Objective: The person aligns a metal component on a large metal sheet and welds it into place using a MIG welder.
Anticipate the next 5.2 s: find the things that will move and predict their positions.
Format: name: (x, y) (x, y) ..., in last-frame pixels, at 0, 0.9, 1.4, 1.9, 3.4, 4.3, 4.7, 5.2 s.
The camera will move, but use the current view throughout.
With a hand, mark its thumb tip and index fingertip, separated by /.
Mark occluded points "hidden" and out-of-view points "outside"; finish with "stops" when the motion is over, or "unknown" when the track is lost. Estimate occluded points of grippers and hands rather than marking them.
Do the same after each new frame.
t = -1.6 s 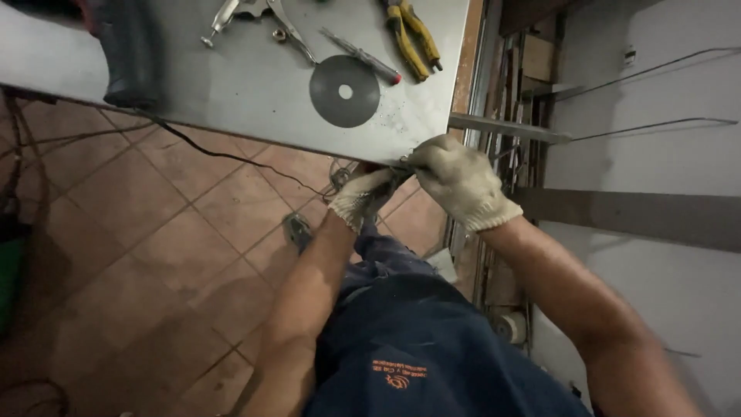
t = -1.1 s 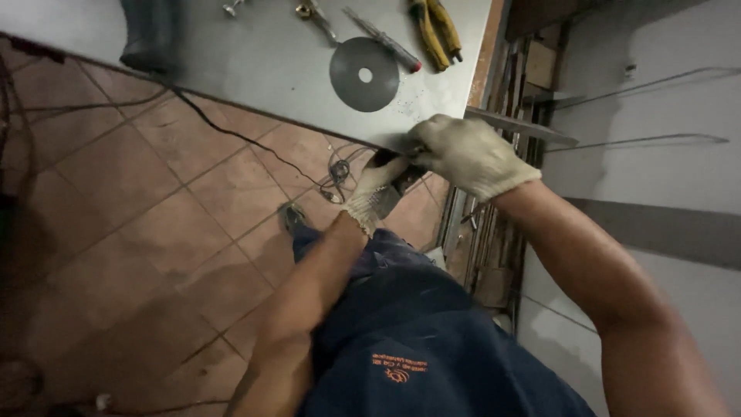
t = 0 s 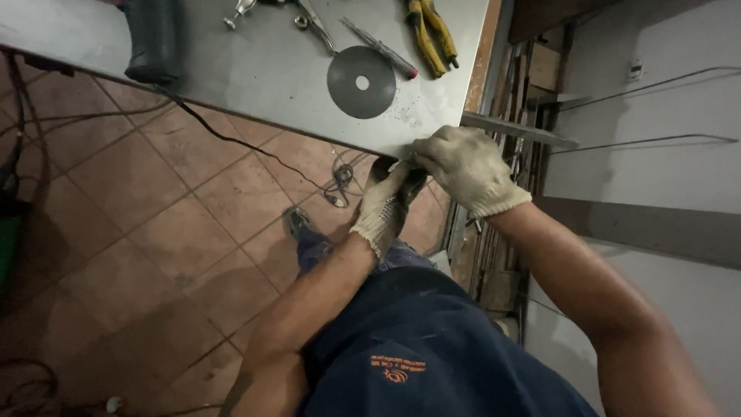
round brass roller fitting: (411, 168) (399, 171) (391, 169) (401, 169) (393, 167) (359, 204) (389, 215) (380, 156)
left hand: (415, 151)/(405, 147) (405, 200)/(404, 193) (411, 192)/(389, 182) (409, 175)/(418, 159) (408, 177)/(423, 152) (359, 166)/(369, 154) (383, 223)/(393, 215) (408, 171)/(414, 156)
right hand: (419, 160)/(417, 148) (424, 208)/(421, 191) (388, 169)/(386, 164) (395, 171)/(394, 168) (382, 180)/(387, 168) (360, 212)/(354, 194) (387, 216)/(388, 201) (385, 161)/(388, 151)

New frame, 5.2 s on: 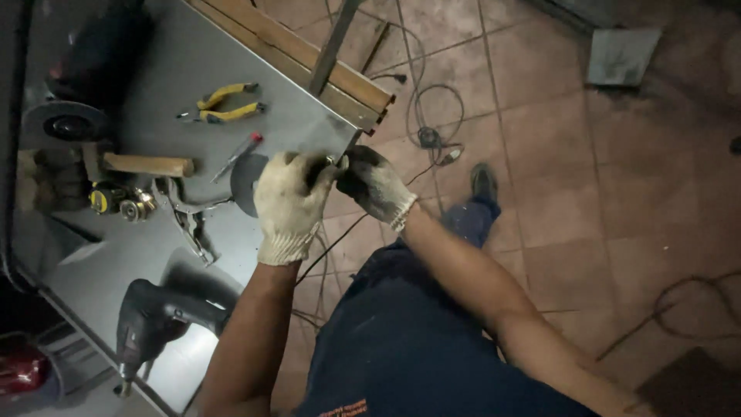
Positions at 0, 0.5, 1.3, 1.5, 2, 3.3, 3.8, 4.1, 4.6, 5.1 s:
round brass roller fitting: (344, 163) (339, 165) (340, 165) (337, 166) (337, 166) (370, 161) stops
left hand: (335, 170)/(322, 158) (335, 169)/(322, 164) (335, 168)/(323, 164) (333, 169)/(324, 165) (332, 171)/(321, 165) (338, 171)/(323, 172) stops
right hand: (348, 162)/(344, 150) (345, 165)/(343, 151) (347, 162)/(338, 149) (319, 178)/(318, 163) (342, 163)/(334, 153) (356, 151)/(346, 152) (385, 154)/(373, 156) (403, 163)/(392, 165) (412, 164)/(400, 166) (414, 161)/(402, 165)

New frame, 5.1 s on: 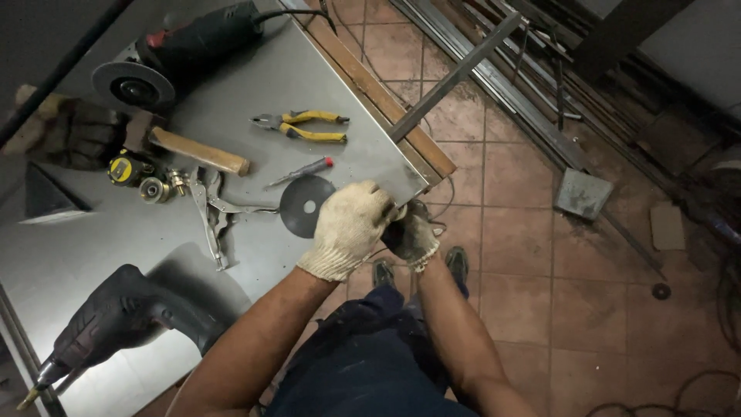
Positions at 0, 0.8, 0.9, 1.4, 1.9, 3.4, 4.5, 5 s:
right hand: (442, 227)/(427, 227) (442, 221)/(428, 223) (443, 221)/(429, 223) (447, 220)/(433, 223) (447, 218)/(434, 222) (409, 180)/(394, 189) (412, 213)/(400, 210) (382, 225)/(373, 215)

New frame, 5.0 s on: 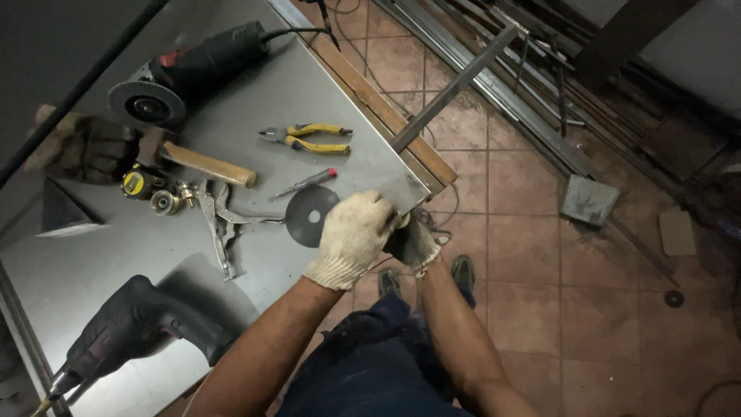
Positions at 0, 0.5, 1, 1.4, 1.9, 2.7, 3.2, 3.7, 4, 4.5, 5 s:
round brass roller fitting: (404, 220) (415, 268) (416, 271) (411, 245) (412, 215) (414, 213) (412, 218) stops
left hand: (396, 222)/(382, 221) (406, 273)/(396, 254) (424, 264)/(426, 254) (412, 248)/(402, 244) (406, 215)/(400, 215) (406, 207)/(402, 206) (403, 212)/(402, 211) (406, 209)/(403, 206) (405, 213)/(406, 213) (406, 217)/(406, 218) (400, 214)/(402, 212)
right hand: (385, 233)/(376, 224) (415, 278)/(409, 253) (417, 266)/(388, 249) (424, 232)/(403, 223) (410, 235)/(398, 228) (409, 229)/(405, 220) (407, 234)/(402, 217) (408, 233)/(400, 216) (409, 232)/(404, 209) (404, 238)/(403, 219) (409, 229)/(404, 213)

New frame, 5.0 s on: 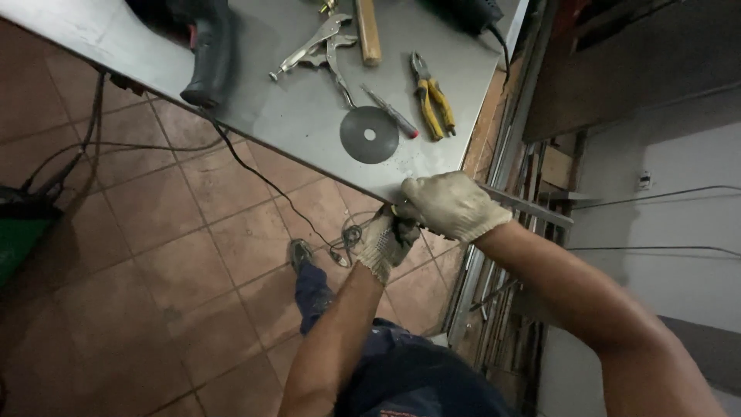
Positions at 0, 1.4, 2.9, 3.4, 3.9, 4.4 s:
right hand: (408, 210)/(418, 199) (391, 203)/(417, 205) (407, 209)/(409, 198) (408, 210)/(412, 196) (404, 211)/(416, 199) (398, 209)/(410, 199)

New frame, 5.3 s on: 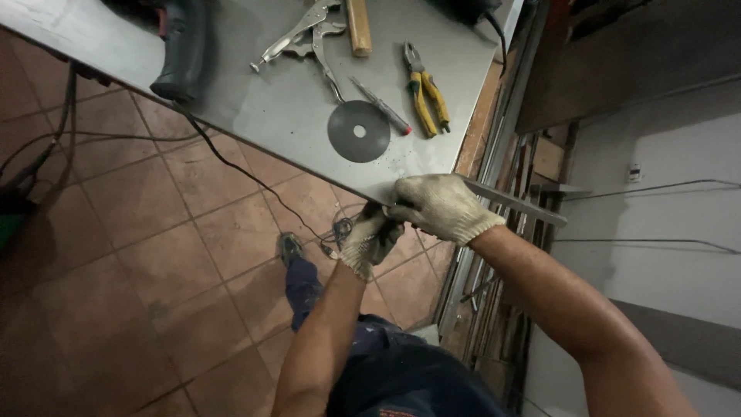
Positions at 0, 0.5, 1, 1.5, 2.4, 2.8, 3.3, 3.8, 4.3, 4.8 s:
left hand: (396, 208)/(394, 193) (380, 204)/(379, 195) (385, 195)/(395, 191) (396, 206)/(392, 192) (384, 205)/(391, 203) (390, 203)/(394, 199) (397, 203)/(404, 195) (393, 212)/(399, 204) (396, 205)/(398, 206) (395, 205)/(393, 199)

